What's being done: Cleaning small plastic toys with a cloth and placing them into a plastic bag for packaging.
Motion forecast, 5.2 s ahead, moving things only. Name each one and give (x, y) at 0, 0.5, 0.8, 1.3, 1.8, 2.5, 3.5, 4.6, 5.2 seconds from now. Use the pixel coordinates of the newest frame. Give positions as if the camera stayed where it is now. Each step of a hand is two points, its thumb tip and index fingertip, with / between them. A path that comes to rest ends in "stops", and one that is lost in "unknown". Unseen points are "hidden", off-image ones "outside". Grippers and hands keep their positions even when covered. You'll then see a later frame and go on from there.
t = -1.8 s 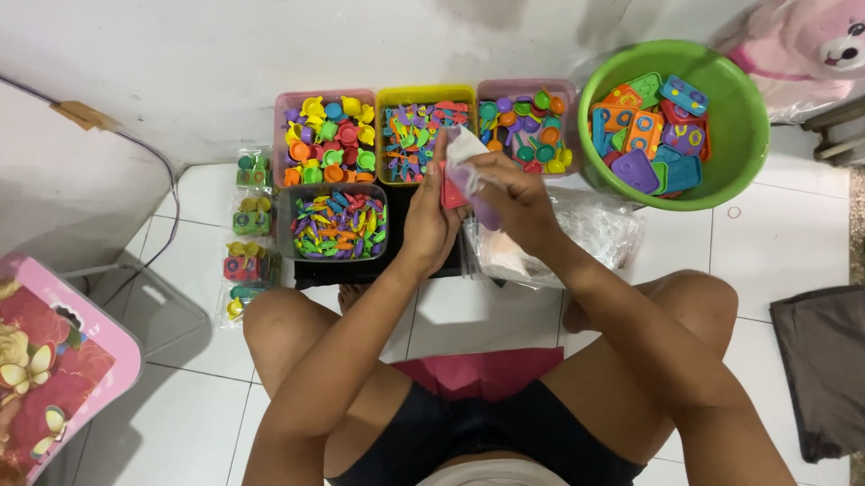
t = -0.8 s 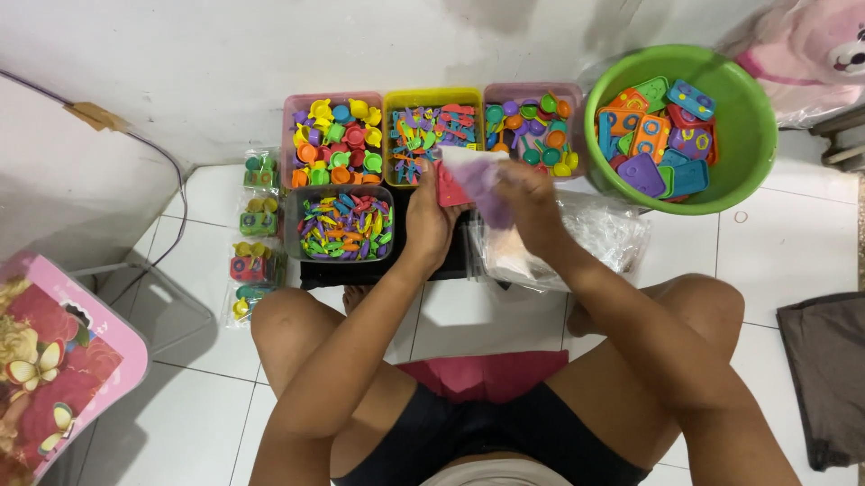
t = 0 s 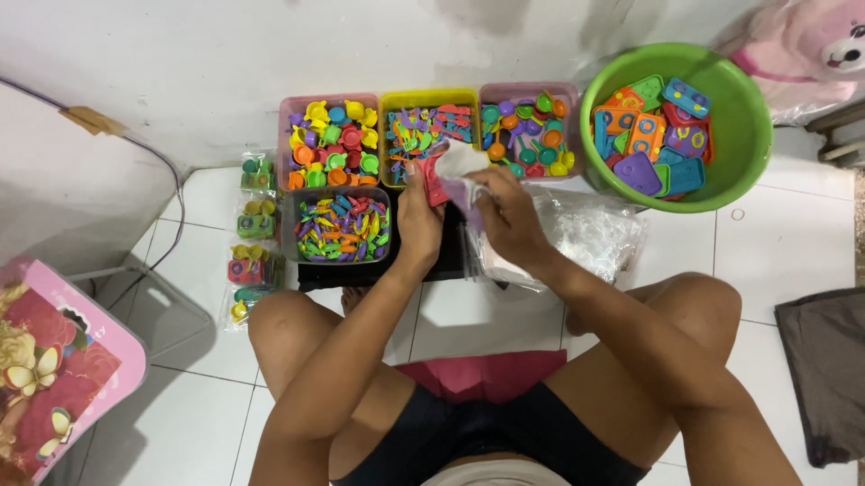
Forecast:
purple and white cloth: (462, 177) (458, 185) (463, 194) (459, 195) (464, 190) (462, 180) (458, 191) (456, 198) (453, 200)
left hand: (406, 159)/(447, 183) (422, 167)/(441, 145) (419, 171)/(443, 163) (412, 181)/(434, 172) (409, 168)/(429, 158) (435, 159)/(455, 140) (431, 140)/(450, 133) (416, 163)/(447, 141) (415, 170)/(437, 133)
right hand: (480, 192)/(461, 182) (473, 206)/(451, 197) (488, 190)/(477, 186) (474, 208)/(461, 195) (482, 197)/(470, 191) (473, 208)/(457, 191) (477, 210)/(463, 202) (474, 210)/(463, 201) (473, 215)/(459, 204)

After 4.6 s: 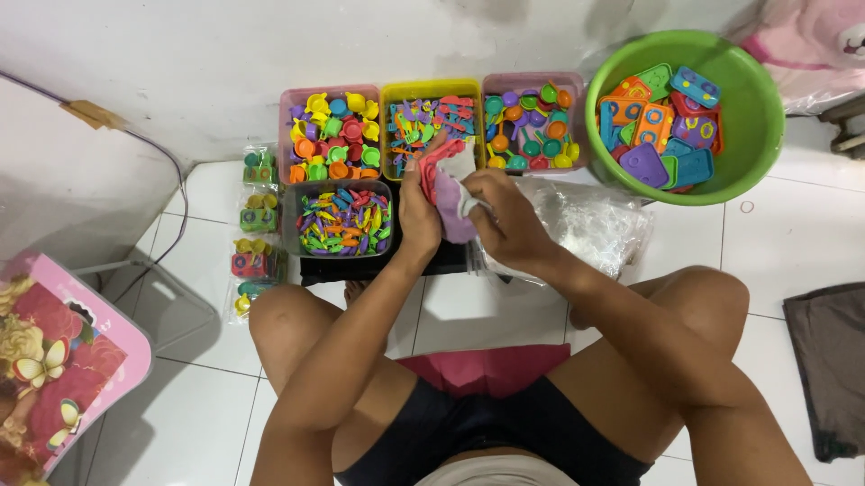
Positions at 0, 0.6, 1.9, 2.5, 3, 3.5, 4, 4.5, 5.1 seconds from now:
red toy stove: (434, 165) (436, 157) (442, 180) (443, 181) (465, 166) (462, 171) (462, 175) (456, 156) (454, 165)
purple and white cloth: (456, 192) (452, 194) (462, 182) (465, 210) (480, 209) (475, 195) (477, 198) (467, 194) (471, 183)
left hand: (414, 157)/(445, 134) (413, 165)/(435, 126) (428, 147)/(456, 185) (421, 142)/(462, 180) (470, 179)/(455, 151) (459, 169)/(464, 199) (458, 168)/(461, 206) (442, 160)/(457, 203) (441, 160)/(454, 187)
right hand: (473, 204)/(462, 195) (473, 210)/(458, 198) (477, 199)/(461, 186) (465, 232)/(462, 209) (467, 208)/(479, 202) (494, 214)/(469, 192) (494, 214)/(473, 183) (473, 215)/(461, 177) (489, 217)/(458, 175)

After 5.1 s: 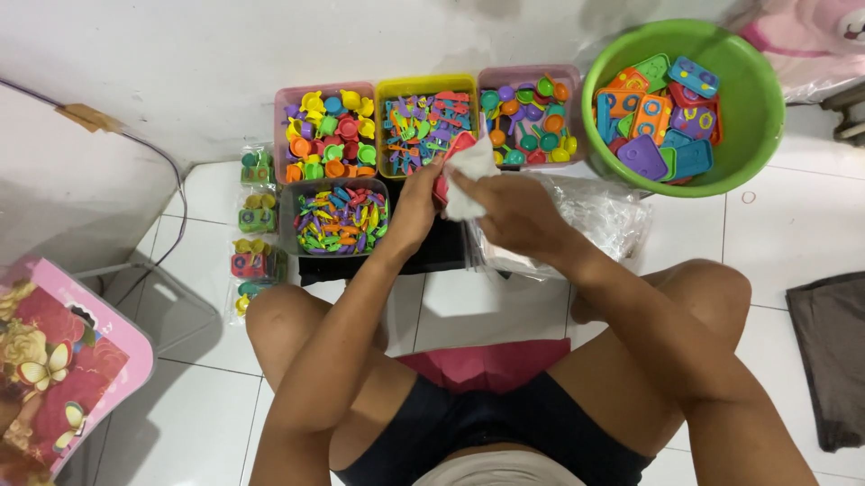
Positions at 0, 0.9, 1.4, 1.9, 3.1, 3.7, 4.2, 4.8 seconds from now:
red toy stove: (450, 162) (458, 145) (446, 153) (445, 158) (445, 151) (456, 144) (454, 156) (454, 160)
purple and white cloth: (468, 180) (463, 189) (479, 200) (467, 186) (463, 208) (468, 212) (460, 206) (467, 196)
left hand: (437, 157)/(451, 184) (432, 161)/(445, 192) (419, 155)/(448, 183) (425, 157)/(444, 197) (419, 150)/(446, 195) (431, 158)/(452, 190) (427, 161)/(448, 182) (435, 156)/(449, 199)
right hand: (487, 214)/(455, 172) (491, 225)/(449, 183) (484, 180)/(473, 160) (489, 203)/(455, 170) (472, 206)/(453, 179) (469, 194)/(466, 191) (487, 223)/(446, 188) (494, 206)/(461, 175)

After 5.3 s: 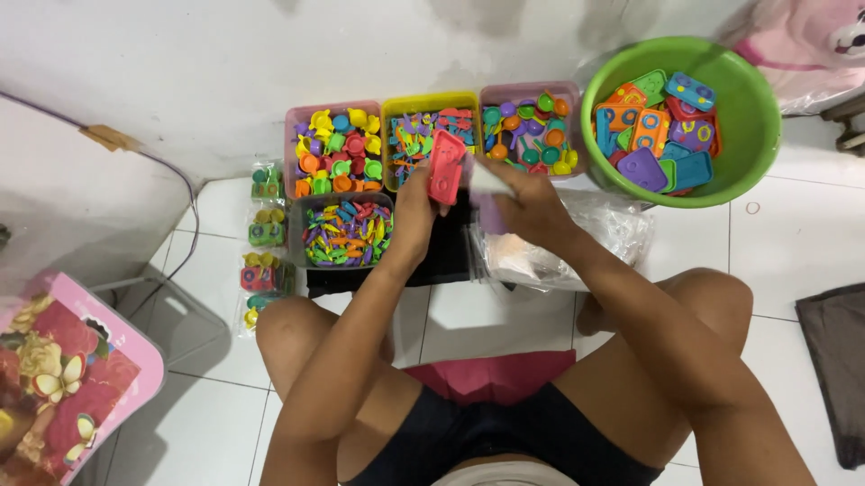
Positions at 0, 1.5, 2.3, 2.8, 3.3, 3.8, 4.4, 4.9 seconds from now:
red toy stove: (447, 167) (479, 175) (473, 188) (459, 178) (459, 195) (453, 209) (446, 193) (447, 187)
purple and white cloth: (487, 190) (499, 176) (512, 174) (470, 165) (470, 172) (466, 184) (468, 170) (467, 174)
left hand: (426, 156)/(446, 191) (484, 199)/(470, 147) (470, 183)/(464, 165) (473, 191)/(465, 161) (467, 203)/(461, 160) (452, 217)/(462, 179) (458, 196)/(466, 175) (452, 196)/(458, 181)
right hand: (500, 195)/(479, 165) (495, 154)/(492, 177) (505, 146)/(515, 157) (475, 183)/(461, 150) (476, 200)/(452, 172) (462, 222)/(446, 193) (470, 206)/(451, 178) (463, 221)/(436, 194)

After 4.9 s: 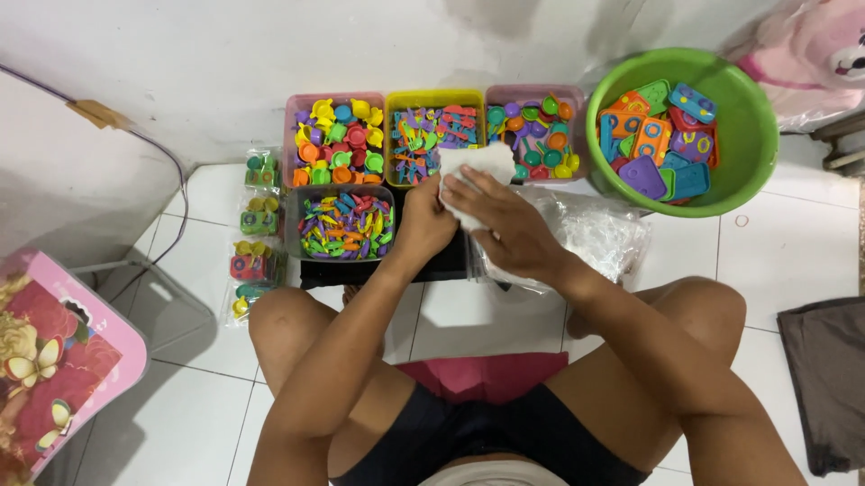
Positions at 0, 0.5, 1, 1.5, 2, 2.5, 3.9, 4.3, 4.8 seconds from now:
red toy stove: (451, 190) (453, 183) (448, 189) (444, 194) (442, 196) (446, 200) (445, 228) (438, 221) (429, 213)
purple and white cloth: (473, 177) (476, 172) (469, 179) (457, 172) (468, 168) (465, 171) (460, 183) (435, 182) (444, 179)
left hand: (455, 199)/(462, 184) (464, 203)/(456, 151) (456, 206)/(457, 171) (465, 194)/(465, 169) (462, 198)/(462, 176) (464, 219)/(472, 188) (401, 148)/(435, 148) (374, 144)/(412, 144) (372, 150)/(432, 150)
right hand: (467, 224)/(442, 196) (480, 206)/(458, 173) (471, 226)/(448, 194) (469, 210)/(448, 175) (464, 214)/(446, 175) (470, 221)/(448, 187) (446, 239)/(442, 184) (448, 254)/(424, 216) (460, 222)/(440, 199)

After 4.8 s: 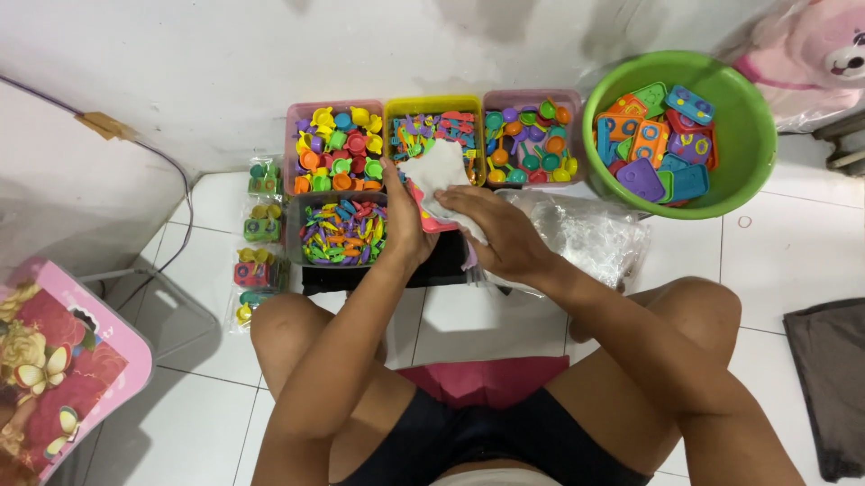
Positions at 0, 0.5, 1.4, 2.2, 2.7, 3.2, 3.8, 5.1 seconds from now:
red toy stove: (430, 216) (448, 230) hidden (450, 207) (403, 201) (412, 188) (450, 217) (444, 237)
purple and white cloth: (443, 182) (451, 181) (440, 182) (463, 184) (428, 187) (439, 187) (580, 140) (414, 186)
left hand: (372, 154)/(432, 153) (411, 157)/(445, 165) (409, 171)/(433, 174) (428, 176)/(466, 192) (367, 165)/(404, 160) (378, 142)/(417, 163) (444, 192)/(446, 190) (463, 200)/(468, 195)
right hand: (460, 225)/(440, 203) (458, 223)/(440, 191) (436, 241)/(420, 206) (451, 204)/(445, 174) (442, 248)/(427, 208) (443, 241)/(423, 207) (625, 116)/(599, 118) (584, 100)/(574, 101)

